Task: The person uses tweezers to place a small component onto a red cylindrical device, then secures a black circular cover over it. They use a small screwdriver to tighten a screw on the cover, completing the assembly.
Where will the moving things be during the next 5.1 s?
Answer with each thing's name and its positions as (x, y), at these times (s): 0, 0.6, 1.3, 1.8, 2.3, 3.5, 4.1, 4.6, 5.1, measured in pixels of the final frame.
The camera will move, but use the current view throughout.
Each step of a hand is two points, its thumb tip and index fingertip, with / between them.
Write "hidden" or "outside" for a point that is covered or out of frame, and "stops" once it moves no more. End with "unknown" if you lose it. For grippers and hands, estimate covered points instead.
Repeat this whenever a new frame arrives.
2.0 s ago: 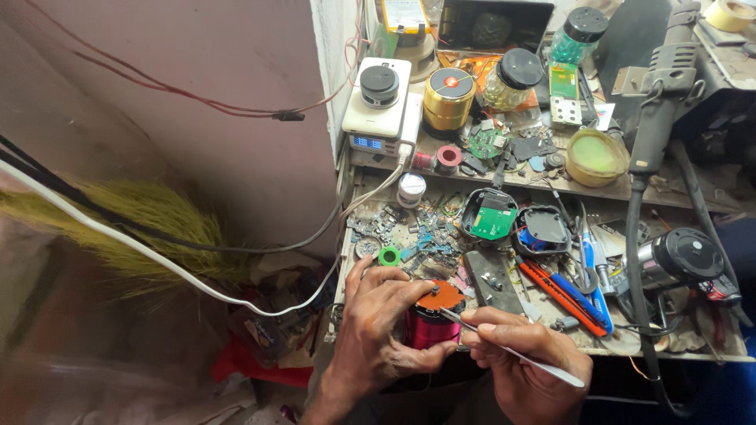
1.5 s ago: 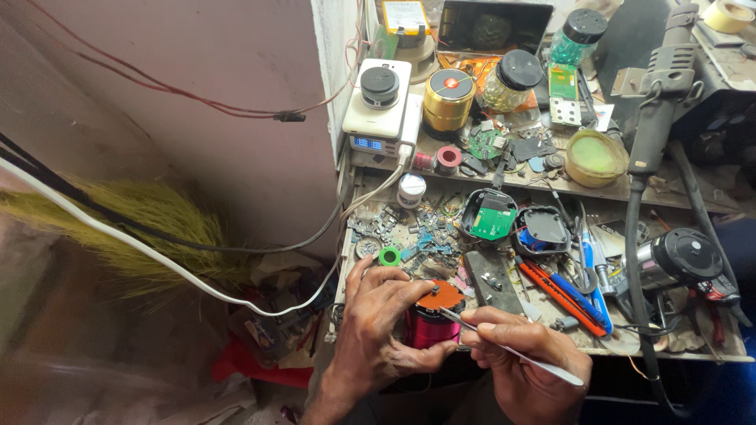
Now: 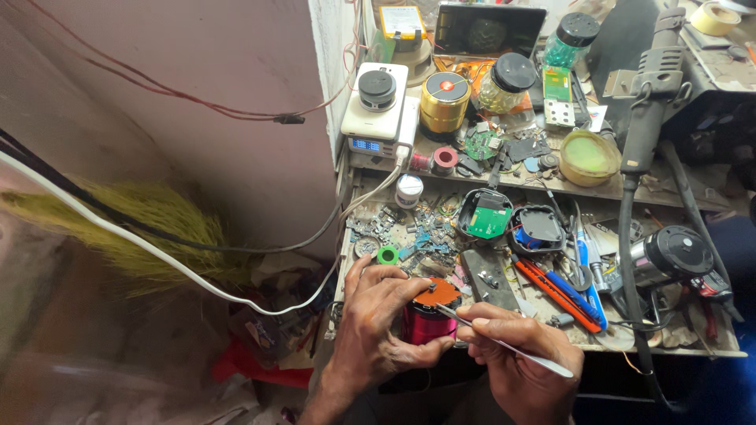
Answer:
red cylindrical speaker with orange circuit board: hidden (464, 314) (465, 310) (460, 310) (458, 311) (459, 312) (457, 309) (452, 290) (447, 283)
metal tweezers: (503, 342) (549, 346) (548, 341) (541, 337) (540, 337) (541, 341) (540, 340) (531, 322) (525, 316)
right hand: (481, 329)/(481, 324) (517, 333)/(519, 325) (517, 329)/(520, 321) (511, 326)/(515, 319) (510, 327)/(513, 320) (510, 330)/(514, 322) (511, 328)/(514, 321) (503, 309)/(505, 304) (494, 304)/(500, 298)

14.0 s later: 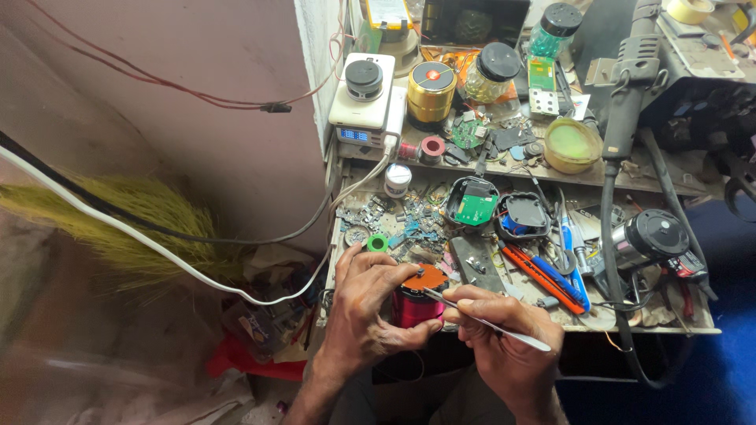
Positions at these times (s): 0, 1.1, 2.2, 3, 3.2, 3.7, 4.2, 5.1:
metal tweezers: (486, 321) (481, 317) (502, 326) (478, 323) stops

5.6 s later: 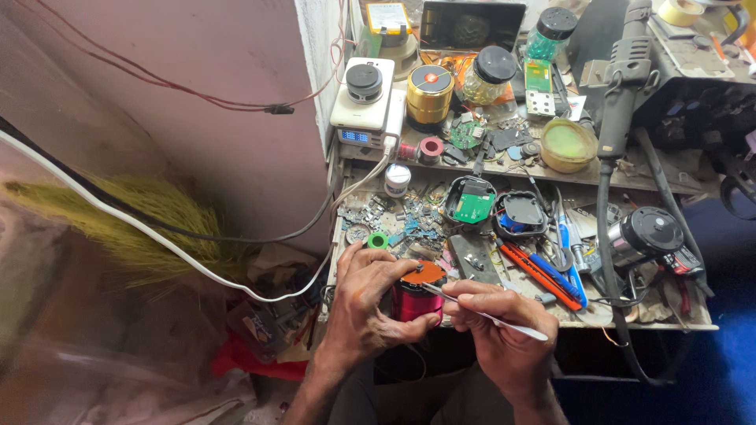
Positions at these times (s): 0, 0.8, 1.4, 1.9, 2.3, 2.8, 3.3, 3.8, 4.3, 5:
metal tweezers: (484, 313) (627, 311) (502, 332) (501, 329) (499, 325) (492, 327) (487, 325) (481, 319) (481, 319) (457, 298)
left hand: (432, 317)/(413, 263) (437, 311)/(420, 258) (433, 333)/(414, 273) (434, 333)/(416, 273) stops
right hand: (462, 307)/(464, 299) (601, 303)/(613, 301) (506, 346)/(502, 323) (492, 337)/(491, 320) (493, 334)/(495, 321) (480, 330)/(488, 319) (476, 332)/(482, 317) (474, 330)/(481, 318) (475, 339)/(478, 320) (469, 308)/(458, 291)

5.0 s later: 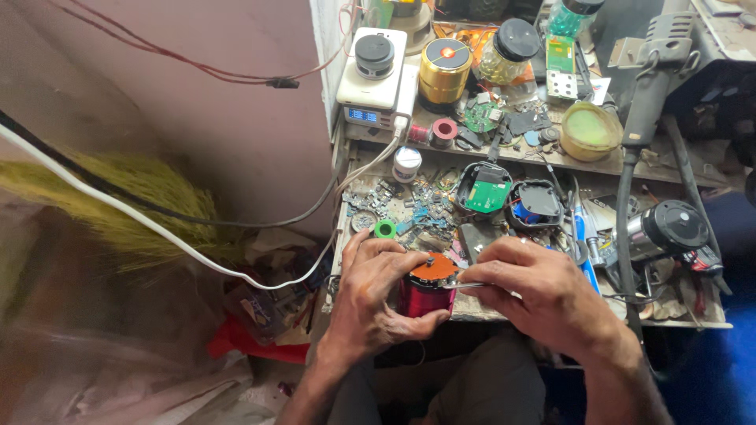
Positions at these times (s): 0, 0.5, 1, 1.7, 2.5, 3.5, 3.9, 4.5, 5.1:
metal tweezers: (464, 286) (451, 284) (448, 285) (457, 295) (544, 293) (525, 284) (523, 279) stops
right hand: (476, 297)/(465, 279) (483, 293)/(453, 272) (488, 289)/(449, 271) (481, 302)/(462, 284) (513, 308)/(513, 289) (491, 303)/(491, 286) (490, 303)/(490, 282) stops

